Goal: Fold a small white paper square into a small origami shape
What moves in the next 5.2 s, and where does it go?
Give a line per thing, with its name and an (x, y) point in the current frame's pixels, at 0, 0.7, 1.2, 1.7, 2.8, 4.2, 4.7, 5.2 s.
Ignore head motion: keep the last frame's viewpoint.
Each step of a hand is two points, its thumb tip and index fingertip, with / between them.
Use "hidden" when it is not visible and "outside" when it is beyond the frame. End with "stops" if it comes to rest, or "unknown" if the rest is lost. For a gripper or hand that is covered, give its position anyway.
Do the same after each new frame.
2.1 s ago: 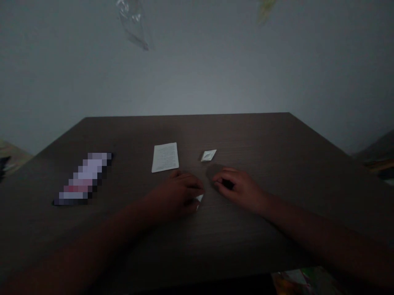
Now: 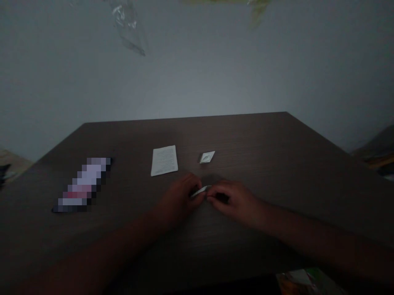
folded white paper piece: (201, 191) (206, 182) (207, 182) (211, 186) (208, 184) (216, 172) stops
left hand: (200, 193)/(199, 194) (204, 193)/(203, 186) (204, 192)/(204, 185) (205, 192)/(211, 188) (207, 193)/(206, 188) (197, 182)/(202, 169) (197, 183)/(204, 171) (200, 185)/(205, 168)
right hand: (207, 200)/(208, 204) (205, 191)/(208, 187) (205, 190)/(210, 186) (207, 191)/(211, 186) (209, 190)/(213, 193) (212, 174)/(218, 173) (210, 171)/(216, 172) (212, 170)/(217, 170)

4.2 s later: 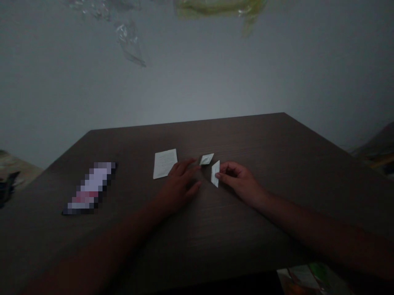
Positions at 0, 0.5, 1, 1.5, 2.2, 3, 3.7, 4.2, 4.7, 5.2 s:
folded white paper piece: (215, 174) (214, 172) (214, 171) (219, 164) (212, 182) (213, 188) (210, 190) (211, 189) stops
diamond-shaped white origami piece: (207, 159) (207, 159) (206, 162) (211, 178) (211, 188) (212, 187) (210, 186) stops
left hand: (199, 184)/(202, 171) (199, 185)/(205, 173) (202, 187)/(206, 170) (198, 184)/(202, 186) (202, 189)/(202, 184) (201, 192)/(207, 193) (201, 191)/(206, 191) (202, 189)/(203, 193) (200, 188)/(203, 193) (201, 189)/(205, 189)
right hand: (212, 176)/(218, 175) (210, 173)/(217, 173) (212, 172)/(217, 172) (217, 167)/(220, 166) (212, 184)/(210, 185) (214, 193)/(213, 189) (216, 191)/(215, 192) (216, 189)/(217, 191) (214, 190)/(215, 193) (214, 189)/(212, 187)

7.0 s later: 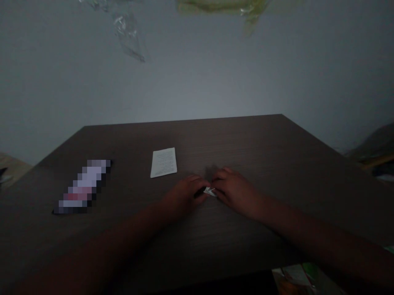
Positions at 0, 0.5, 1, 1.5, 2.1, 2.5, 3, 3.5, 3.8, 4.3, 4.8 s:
folded white paper piece: (209, 192) (209, 192) (207, 191) (206, 192) (205, 191) (206, 187) (209, 173) (212, 159) (208, 157) stops
diamond-shaped white origami piece: (209, 191) (209, 191) (207, 189) (206, 191) (206, 190) (206, 186) (208, 171) (212, 158) (208, 157) stops
stack of white paper squares: (164, 162) (164, 162) (164, 162) (164, 162) (164, 162) (164, 162) (164, 162) (165, 156) (163, 155) (168, 155) (168, 154)
left hand: (204, 194)/(209, 191) (204, 193)/(210, 190) (199, 190)/(208, 190) (199, 194)/(209, 193) (200, 195)/(209, 195) (199, 193)/(207, 191) (186, 178)/(188, 166) (169, 170)/(172, 167) (166, 167)/(169, 168) (171, 165)/(171, 169) (170, 162)/(172, 165)
right hand: (211, 189)/(210, 192) (211, 190)/(209, 191) (211, 188)/(208, 189) (210, 192)/(206, 194) (210, 192)/(208, 195) (211, 195)/(206, 192) (214, 183)/(213, 184) (214, 177)/(207, 167) (212, 181)/(204, 164) (213, 182)/(204, 169) (210, 183)/(203, 164)

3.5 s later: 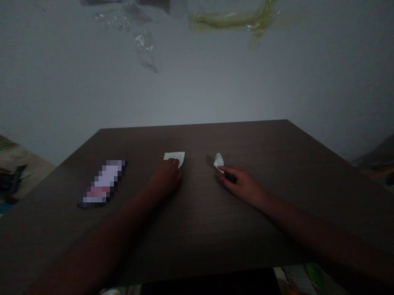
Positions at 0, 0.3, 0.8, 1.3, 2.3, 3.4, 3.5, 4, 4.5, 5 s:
white printed paper square: hidden hidden (183, 160) (183, 161) (208, 192) (209, 192) (209, 192) (211, 191) (212, 190) (218, 198)
left hand: (177, 171)/(179, 168) (174, 168)/(177, 169) (179, 166)/(178, 170) (178, 164)/(180, 167) (201, 194)/(205, 189) (204, 204)/(210, 181) (205, 206)/(210, 181) (205, 203)/(207, 180) (203, 197)/(210, 190) (216, 230)/(224, 200)
right hand: (219, 179)/(213, 169) (217, 182)/(210, 166) (218, 184)/(210, 171) (215, 185)/(208, 167) (220, 192)/(211, 193) (215, 204)/(203, 199) (216, 202)/(205, 198) (222, 194)/(207, 187) (225, 185)/(222, 191) (228, 184)/(227, 188)

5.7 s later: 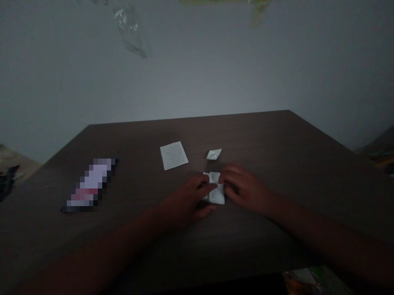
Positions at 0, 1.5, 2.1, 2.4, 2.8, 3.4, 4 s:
left hand: (210, 208)/(219, 189) (198, 193)/(208, 186) (195, 193)/(209, 181) (199, 193)/(210, 186) (204, 193)/(209, 188) stops
right hand: (223, 185)/(218, 188) (216, 197)/(205, 192) (218, 196)/(206, 193) (218, 196)/(206, 192) (215, 195)/(207, 195) (215, 192)/(204, 183) (220, 188)/(215, 185)

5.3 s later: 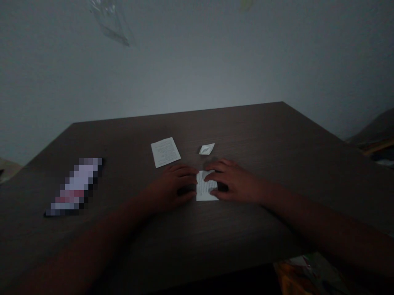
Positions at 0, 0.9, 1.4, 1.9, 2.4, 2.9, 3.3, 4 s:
left hand: (192, 193)/(196, 190) (188, 197)/(192, 203) (187, 197)/(194, 203) (189, 197)/(196, 201) (199, 191)/(199, 182) (198, 193)/(202, 185) (197, 192)/(207, 187) (197, 192)/(207, 188)
right hand: (210, 193)/(201, 183) (206, 194)/(195, 177) (204, 193)/(195, 177) (204, 192)/(194, 176) (209, 178)/(201, 175) (215, 187)/(214, 192) (212, 174)/(212, 179) (216, 176)/(216, 174)

